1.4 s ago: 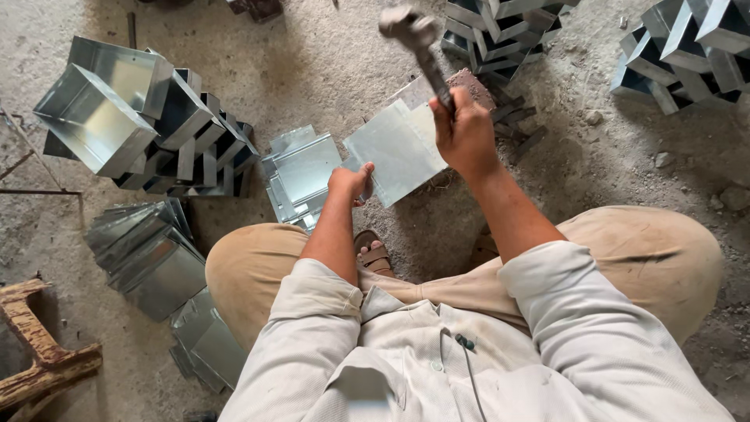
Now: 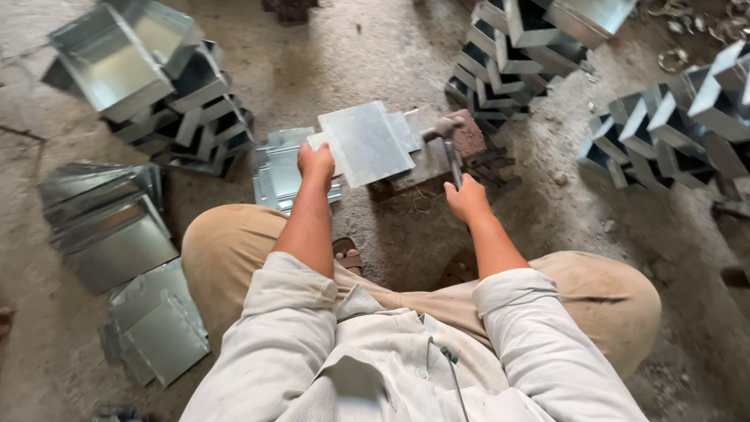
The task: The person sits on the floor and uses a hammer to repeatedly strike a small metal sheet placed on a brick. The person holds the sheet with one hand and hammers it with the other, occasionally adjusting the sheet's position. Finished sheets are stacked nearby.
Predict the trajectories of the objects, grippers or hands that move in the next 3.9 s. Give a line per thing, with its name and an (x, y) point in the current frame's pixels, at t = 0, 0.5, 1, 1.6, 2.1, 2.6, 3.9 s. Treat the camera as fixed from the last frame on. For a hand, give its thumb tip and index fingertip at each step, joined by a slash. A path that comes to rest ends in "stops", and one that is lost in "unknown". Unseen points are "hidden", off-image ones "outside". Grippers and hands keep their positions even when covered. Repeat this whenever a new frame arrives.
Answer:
metal hammer: (452, 162) (448, 173) (447, 172) (462, 161) (453, 150) (444, 130) (437, 150)
flat notched metal sheet: (364, 143) (343, 129) (322, 130) (78, 254) (202, 302) stops
notched metal sheet with folded edges: (293, 171) (293, 171) (293, 171) (293, 171) (293, 171) (293, 171) (292, 87)
left hand: (326, 143)/(314, 145) (270, 139)/(278, 140) (233, 162)/(236, 161) (41, 375)/(38, 353) (267, 311)/(252, 316) (291, 204)/(302, 212) (282, 100)/(277, 108)
right hand: (446, 182)/(458, 183) (447, 196)/(456, 196) (446, 194)/(453, 195) (458, 189)/(471, 185) (457, 176)/(470, 165) (465, 173)/(473, 169) (446, 173)/(447, 179)

